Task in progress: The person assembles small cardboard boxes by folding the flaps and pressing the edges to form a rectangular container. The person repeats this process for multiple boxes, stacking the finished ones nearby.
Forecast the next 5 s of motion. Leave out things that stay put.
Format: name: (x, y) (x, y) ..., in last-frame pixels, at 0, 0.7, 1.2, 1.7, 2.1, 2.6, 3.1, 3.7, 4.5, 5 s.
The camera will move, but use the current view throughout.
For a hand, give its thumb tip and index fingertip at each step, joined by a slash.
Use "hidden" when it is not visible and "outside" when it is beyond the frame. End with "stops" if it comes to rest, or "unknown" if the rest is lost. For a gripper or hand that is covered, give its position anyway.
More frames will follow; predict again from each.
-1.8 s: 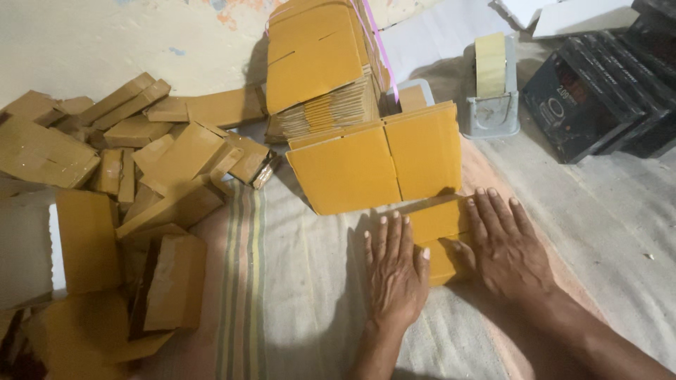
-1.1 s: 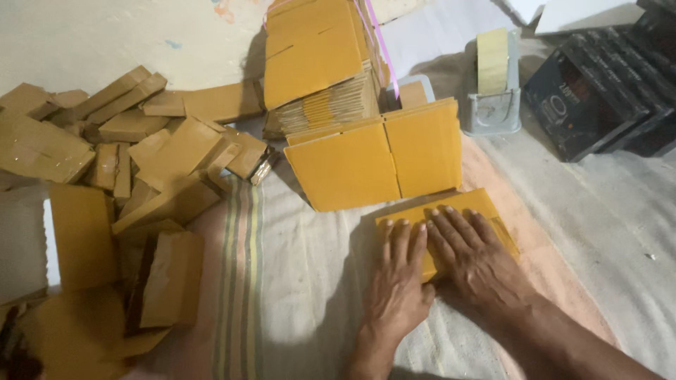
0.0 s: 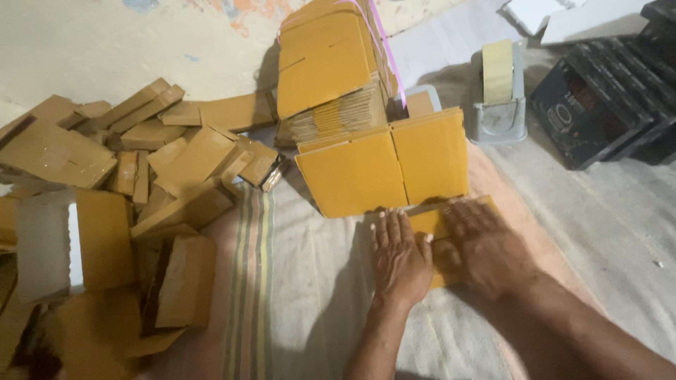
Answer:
left hand: (423, 234)/(396, 211) (417, 237)/(397, 214) (418, 234)/(399, 218) (431, 216)/(420, 220) (426, 213)/(411, 218) (426, 218)/(425, 221) (427, 216)/(421, 206) (426, 228)/(421, 205) (442, 285)/(418, 228) (432, 274)/(407, 238)
right hand: (442, 251)/(444, 213) (419, 255)/(430, 220) (439, 228)/(466, 194) (448, 221)/(460, 196) (449, 229)/(465, 206) (429, 223)/(432, 209) (431, 221)/(429, 208) (441, 245)/(437, 210) (454, 297)/(445, 235) (468, 270)/(466, 218)

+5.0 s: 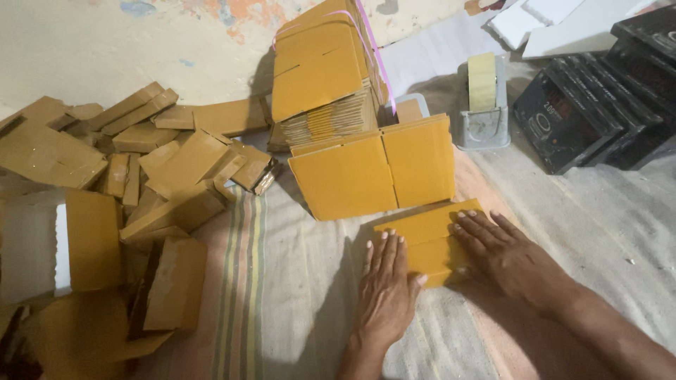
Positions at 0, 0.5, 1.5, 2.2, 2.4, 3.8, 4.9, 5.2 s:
small yellow-brown cardboard box: (376, 171) (376, 171) (376, 171) (376, 171) (376, 171) (375, 173) (416, 246) (421, 246)
left hand: (421, 275)/(397, 240) (415, 236)/(399, 210) (399, 239)/(387, 218) (400, 236)/(367, 217) (398, 238)/(368, 219) (330, 185)/(295, 172) (347, 264)/(299, 246) (375, 256)/(372, 236)
right hand: (456, 271)/(453, 220) (447, 229)/(454, 191) (413, 231)/(422, 200) (461, 224)/(475, 194) (475, 237)/(487, 217) (422, 182)/(451, 149) (492, 240)/(505, 228) (463, 235)/(461, 217)

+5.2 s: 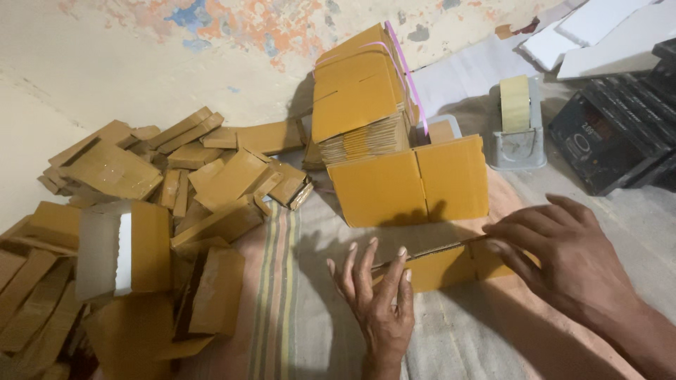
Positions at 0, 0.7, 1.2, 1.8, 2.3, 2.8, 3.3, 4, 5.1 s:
small yellow-brown cardboard box: (454, 264) (464, 269) (464, 268) (468, 263) (466, 271) (462, 263) (464, 269) (470, 285) (467, 284)
left hand: (407, 273)/(404, 253) (421, 297)/(416, 269) (425, 299)/(416, 274) (413, 296)/(404, 289) (382, 267)/(369, 245) (374, 251)/(398, 245) (379, 257)/(399, 237) (401, 256)/(407, 245) (396, 260)/(407, 246)
right hand: (498, 255)/(496, 236) (470, 248)/(491, 248) (467, 253)/(488, 246) (477, 227)/(472, 222) (446, 211)/(434, 211) (582, 154)/(552, 153) (516, 205)/(501, 201) (510, 236)/(497, 232) (511, 265)/(510, 249)

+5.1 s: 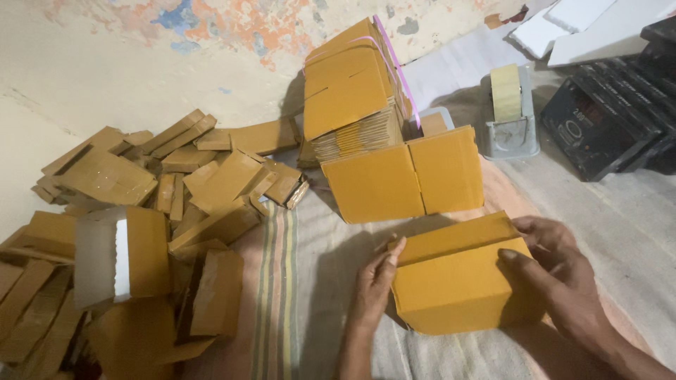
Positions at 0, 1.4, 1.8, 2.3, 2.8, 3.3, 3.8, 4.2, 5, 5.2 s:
small yellow-brown cardboard box: (465, 274) (455, 261) (460, 262) (458, 265) (453, 263) (455, 265) (454, 265) (458, 263) (450, 260) (452, 259)
left hand: (394, 254)/(404, 240) (373, 262)/(376, 259) (457, 233)/(434, 204) (432, 241)/(410, 218) (399, 238)/(396, 230) (400, 230)/(397, 233) (398, 231)/(396, 232) (402, 234)/(402, 230) (438, 303)/(414, 263) (442, 301)/(429, 267)
right hand: (508, 254)/(507, 238) (406, 253)/(405, 214) (456, 254)/(453, 203) (466, 233)/(472, 186) (412, 259)/(411, 222) (456, 231)/(463, 220) (456, 228)/(453, 211) (416, 273)/(408, 226) (475, 305)/(474, 242) (468, 320)/(454, 262)

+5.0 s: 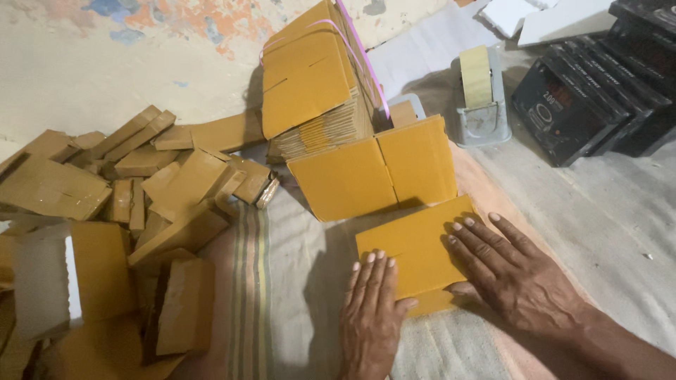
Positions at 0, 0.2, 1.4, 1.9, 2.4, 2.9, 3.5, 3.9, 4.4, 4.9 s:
left hand: (415, 300)/(390, 260) (419, 297)/(404, 264) (435, 311)/(392, 241) (438, 304)/(385, 244) (426, 292)/(382, 247) (405, 225)/(394, 219) (397, 210)/(391, 222) (403, 214)/(399, 219) (403, 210)/(386, 222) (401, 211)/(395, 226)
right hand: (451, 302)/(447, 238) (445, 317)/(429, 259) (442, 304)/(444, 245) (440, 261)/(448, 201) (398, 259)/(386, 214) (422, 231)/(429, 222) (411, 227)/(426, 226) (418, 225)/(425, 222) (418, 223)/(443, 224) (418, 225)/(437, 228)

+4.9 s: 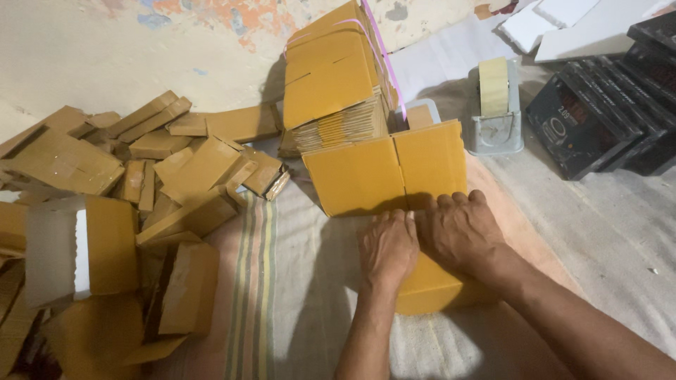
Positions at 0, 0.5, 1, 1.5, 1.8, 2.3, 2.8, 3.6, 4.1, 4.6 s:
left hand: (409, 212)/(402, 227) (417, 225)/(412, 226) (416, 260)/(394, 231) (457, 310)/(407, 224) (435, 314)/(401, 225) (431, 314)/(390, 229) (418, 308)/(384, 231) (430, 308)/(407, 233) (444, 308)/(410, 234) (449, 307)/(410, 232)
right hand: (426, 227)/(444, 232) (432, 225)/(446, 226) (430, 221)/(441, 219) (414, 234)/(426, 197) (416, 285)/(428, 215) (438, 291)/(446, 218) (403, 302)/(396, 237) (425, 303)/(416, 235) (459, 277)/(478, 222) (454, 231)/(471, 190)

